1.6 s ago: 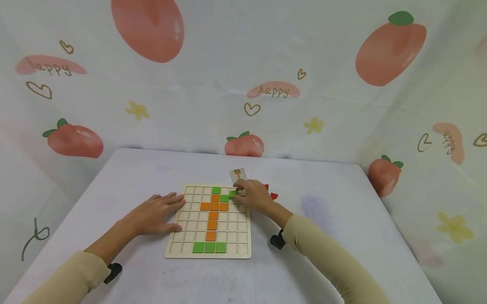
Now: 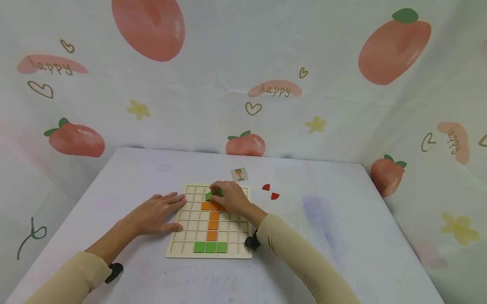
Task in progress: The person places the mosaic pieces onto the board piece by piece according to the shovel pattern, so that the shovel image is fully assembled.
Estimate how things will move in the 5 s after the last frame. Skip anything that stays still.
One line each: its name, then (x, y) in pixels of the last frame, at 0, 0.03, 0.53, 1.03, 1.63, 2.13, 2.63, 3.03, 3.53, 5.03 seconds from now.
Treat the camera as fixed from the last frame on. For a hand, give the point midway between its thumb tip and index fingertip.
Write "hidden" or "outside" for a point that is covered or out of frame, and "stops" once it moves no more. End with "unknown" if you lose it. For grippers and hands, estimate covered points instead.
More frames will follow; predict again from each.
red quarter-circle tile: (266, 187) (266, 187) (266, 187) (266, 187) (266, 187) (266, 188) (267, 188) (266, 188) (263, 188) (220, 186)
right hand: (206, 195) (206, 195) (205, 196) (204, 197) (212, 196) (249, 186) (265, 187) (265, 187) (262, 186) (217, 185)

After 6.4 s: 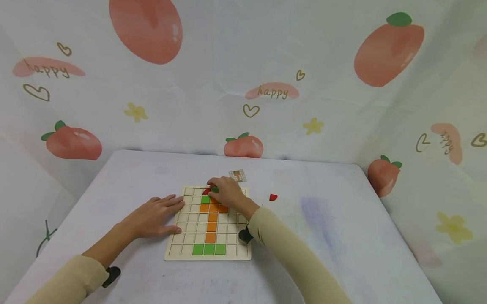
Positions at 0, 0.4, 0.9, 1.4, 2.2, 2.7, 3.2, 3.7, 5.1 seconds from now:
red quarter-circle tile: (273, 198) (273, 198) (273, 197) (273, 196) (274, 196) (275, 196) (273, 195) (268, 194) (228, 190)
right hand: (205, 190) (217, 188) (252, 190) (269, 196) (270, 196) (272, 195) (269, 196) (264, 194) (222, 189)

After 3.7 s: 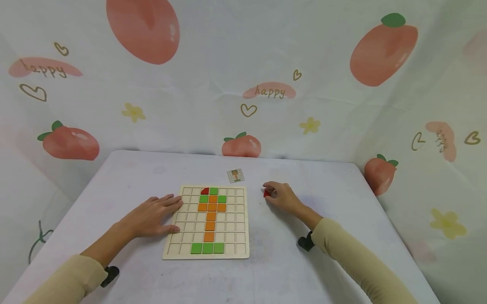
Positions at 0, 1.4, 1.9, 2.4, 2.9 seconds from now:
red quarter-circle tile: (266, 193) (226, 189) (223, 190) (222, 191) hidden
right hand: (262, 193) (220, 188) stops

